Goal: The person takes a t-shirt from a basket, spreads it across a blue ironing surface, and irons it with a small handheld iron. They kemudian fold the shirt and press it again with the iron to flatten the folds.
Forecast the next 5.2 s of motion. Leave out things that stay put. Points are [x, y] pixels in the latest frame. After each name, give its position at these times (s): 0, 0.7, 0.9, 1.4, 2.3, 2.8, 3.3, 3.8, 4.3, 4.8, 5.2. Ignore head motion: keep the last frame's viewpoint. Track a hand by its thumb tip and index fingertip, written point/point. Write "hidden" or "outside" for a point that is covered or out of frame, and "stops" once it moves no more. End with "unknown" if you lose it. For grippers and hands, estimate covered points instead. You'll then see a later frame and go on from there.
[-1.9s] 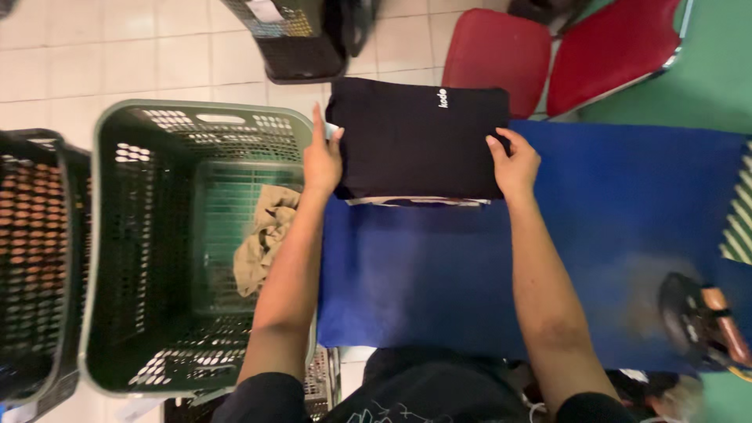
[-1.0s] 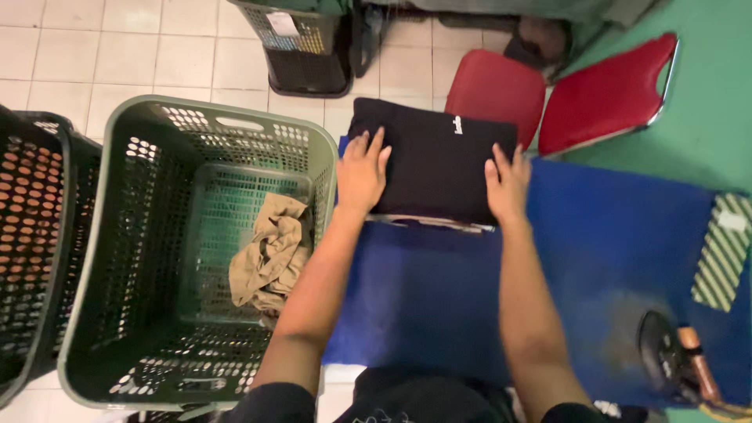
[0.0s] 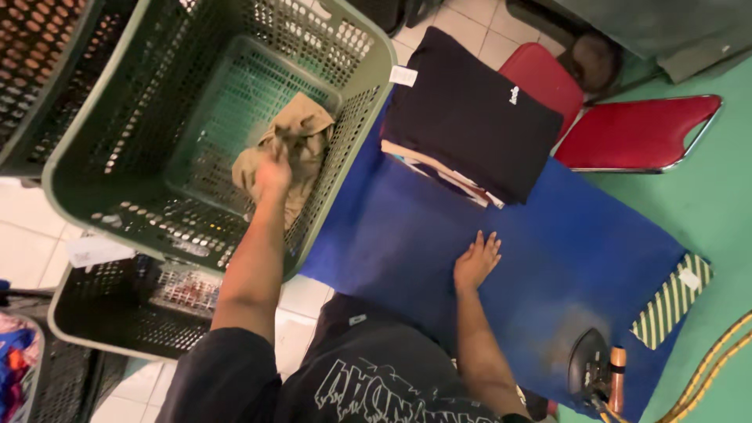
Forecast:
khaki t-shirt with graphic print: [288, 153] [392, 284] [440, 325] [586, 374] [418, 295] [396, 264] [473, 332] outside [627, 409] outside outside
left hand: [286, 147]/[273, 155] [387, 323]/[392, 309] [303, 285]/[312, 258] [442, 267]/[449, 251] [449, 369]/[455, 343] [415, 338]/[416, 318] [457, 380]/[470, 378] [624, 414]/[636, 378] unknown
right hand: [472, 242]/[481, 227] [449, 347]/[456, 299] [561, 389]/[568, 343] outside [519, 339]/[526, 318] [495, 295]/[509, 275] [616, 345]/[635, 340] outside outside outside outside

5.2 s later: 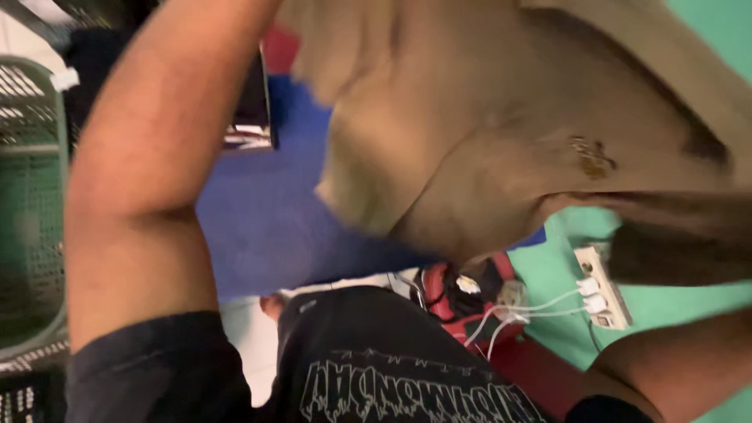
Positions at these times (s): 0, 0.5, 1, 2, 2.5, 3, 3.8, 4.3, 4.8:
khaki t-shirt with graphic print: [517, 129] [400, 187] [342, 188] [345, 187] [348, 181] [359, 186] [372, 181] [363, 183] [357, 179]
left hand: [301, 52]/[322, 38] [249, 100]/[258, 90] [228, 240]/[202, 240] [204, 265]/[182, 254] [240, 172]/[225, 169] [325, 139]/[328, 134] [360, 156]/[342, 133] [291, 189]/[278, 168] [268, 183]/[242, 169]
right hand: [653, 175]/[654, 174] [368, 304]/[374, 298] [389, 237]/[394, 224] [463, 238]/[491, 219] [480, 174]/[499, 160] [467, 131]/[466, 126] [423, 143]/[431, 122] [416, 142]/[420, 124] [412, 159]/[415, 137]

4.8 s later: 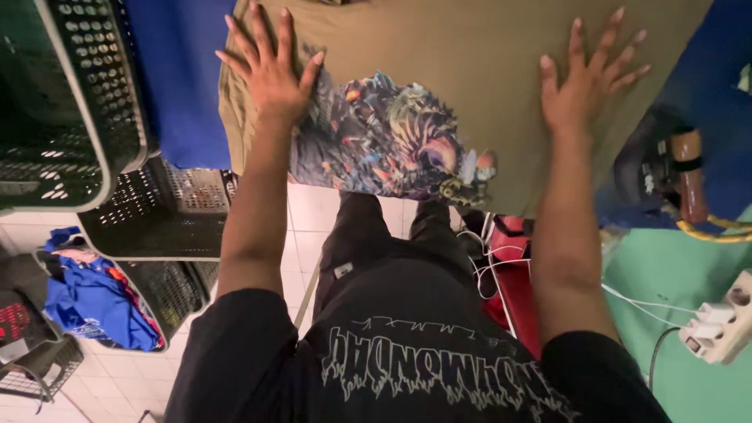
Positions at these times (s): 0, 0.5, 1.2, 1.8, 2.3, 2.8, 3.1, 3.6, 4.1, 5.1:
khaki t-shirt with graphic print: [435, 94] [429, 110] [396, 121] stops
black iron with wooden handle: [664, 173] [664, 173] [582, 178] [610, 66] [540, 42] [413, 63] [331, 125] [296, 89] [291, 109] [376, 197]
left hand: [311, 54]/[279, 16] [237, 63]/[212, 39] [284, 90]/[266, 59] [263, 84]/[249, 82] [285, 113]/[266, 116] [283, 126]/[287, 129] [259, 122]/[266, 120] [294, 177]/[295, 172] [318, 255]/[329, 258] [250, 133]/[249, 124]
right hand: [543, 66]/[572, 23] [537, 173]/[565, 159] [580, 177]/[606, 154] [633, 57]/[678, 18] [555, 28]/outside [426, 50]/[418, 4] [359, 129]/[324, 95] [317, 74]/[274, 40] [309, 94]/[273, 64] [391, 202]/[384, 169]

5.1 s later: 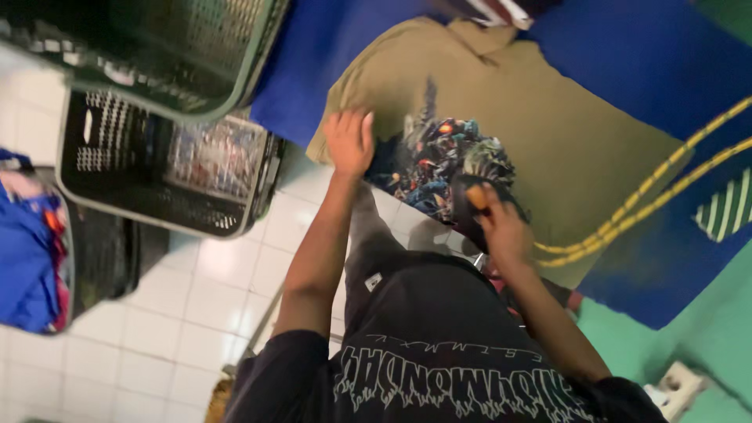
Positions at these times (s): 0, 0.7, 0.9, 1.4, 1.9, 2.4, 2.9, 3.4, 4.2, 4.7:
khaki t-shirt with graphic print: [493, 147] [493, 147] [505, 144] [496, 161] [484, 162] [484, 158] [488, 170] [472, 169] [467, 178] [472, 181]
black iron with wooden handle: [479, 209] [658, 221] stops
left hand: [367, 120]/[364, 112] [411, 53]/[413, 29] [493, 45]/[492, 16] [369, 144]/[366, 135] [391, 120]/[380, 101] [373, 129]/[364, 100] [359, 124]/[346, 108] [337, 142]/[336, 130] [355, 71]/[344, 69] [356, 74]/[345, 63]
right hand: [479, 220]/[488, 186] [665, 205]/[715, 195] [644, 145]/[668, 123] [596, 227]/[604, 222] [597, 230]/[597, 222] [593, 237]/[594, 231] [595, 252]/[595, 247] [588, 279]/[584, 272] [622, 221]/[623, 216] [636, 227]/[638, 229]

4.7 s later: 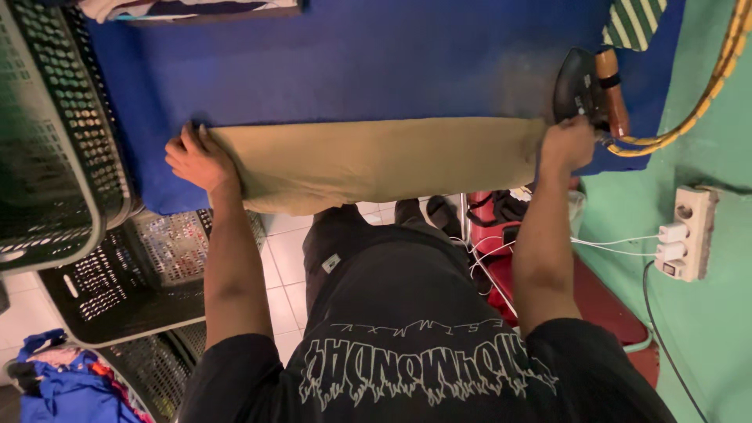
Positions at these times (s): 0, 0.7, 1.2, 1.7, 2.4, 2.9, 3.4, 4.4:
khaki t-shirt with graphic print: [382, 159] [378, 175] [388, 170] [379, 113] [364, 138] [350, 135] [337, 141] [348, 150]
left hand: [204, 128]/[188, 125] [155, 167]/[157, 168] [119, 206]/[121, 196] [198, 65]/[177, 50] [277, 208]/[252, 195] [262, 230]/[261, 202] [254, 235]/[250, 213] [257, 229]/[267, 206]
right hand: [564, 121]/[569, 121] [546, 156]/[559, 146] [604, 158]/[631, 142] [505, 73]/[516, 46] [464, 128]/[477, 103] [339, 192]/[321, 186] [330, 209]/[325, 202] [344, 216]/[335, 202]

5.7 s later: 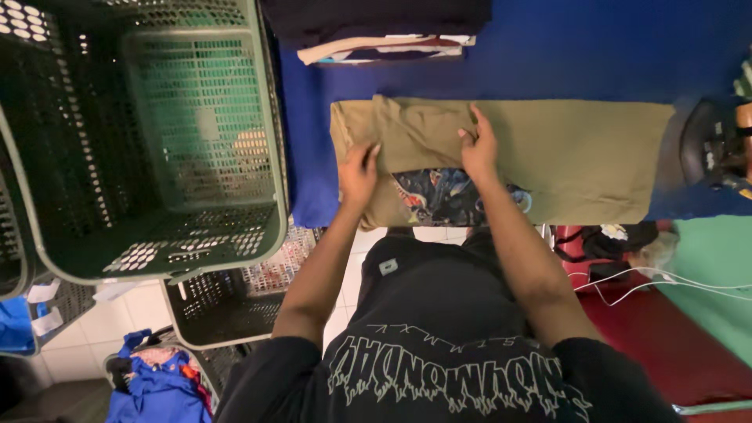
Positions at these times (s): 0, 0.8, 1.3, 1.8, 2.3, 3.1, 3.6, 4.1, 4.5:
khaki t-shirt with graphic print: [499, 162] [516, 155] [518, 151] [460, 174] stops
black iron with wooden handle: [719, 143] [719, 143] [719, 143] [719, 143] [719, 143] [719, 143] [719, 143] [719, 143] [703, 158]
left hand: [375, 151]/[370, 141] [417, 146]/[414, 121] [420, 144]/[416, 112] [413, 140]/[411, 107] [400, 198]/[390, 174] [334, 200]/[324, 178] [318, 198]/[308, 179] [310, 191]/[289, 177] [333, 193]/[333, 175]
right hand: [464, 136]/[474, 113] [486, 103]/[487, 99] [480, 116]/[486, 86] [449, 137]/[458, 108] [557, 171]/[570, 160] [590, 218]/[591, 201] [604, 219]/[612, 206] [617, 184]/[628, 167] [723, 163]/[743, 137]

